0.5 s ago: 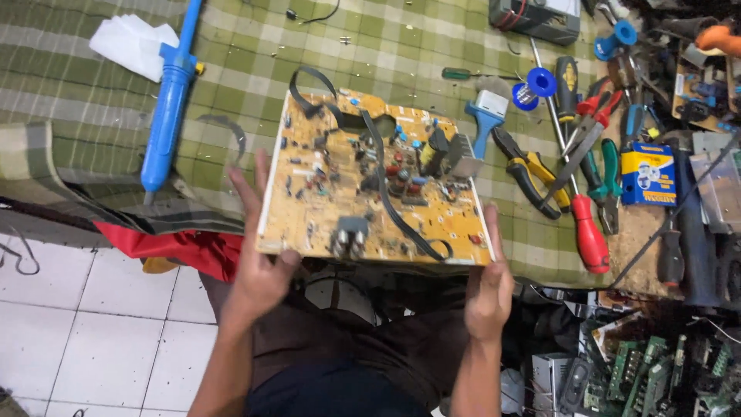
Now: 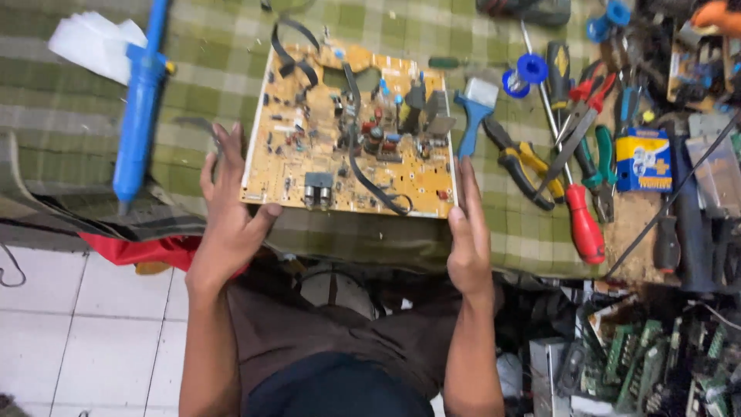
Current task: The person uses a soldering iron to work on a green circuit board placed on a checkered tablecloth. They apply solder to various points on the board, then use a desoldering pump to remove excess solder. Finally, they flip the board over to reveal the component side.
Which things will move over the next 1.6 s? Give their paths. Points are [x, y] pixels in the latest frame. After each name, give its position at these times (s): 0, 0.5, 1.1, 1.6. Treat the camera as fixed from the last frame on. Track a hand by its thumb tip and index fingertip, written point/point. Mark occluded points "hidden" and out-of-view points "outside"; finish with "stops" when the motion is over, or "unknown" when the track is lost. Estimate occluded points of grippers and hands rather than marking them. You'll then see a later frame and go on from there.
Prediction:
left hand: [276, 209]/[219, 127] [290, 209]/[234, 133] [277, 210]/[238, 136] [266, 207]/[240, 142]
right hand: [455, 210]/[467, 164] [445, 211]/[457, 174] [439, 255]/[452, 233] [449, 325]/[455, 309]

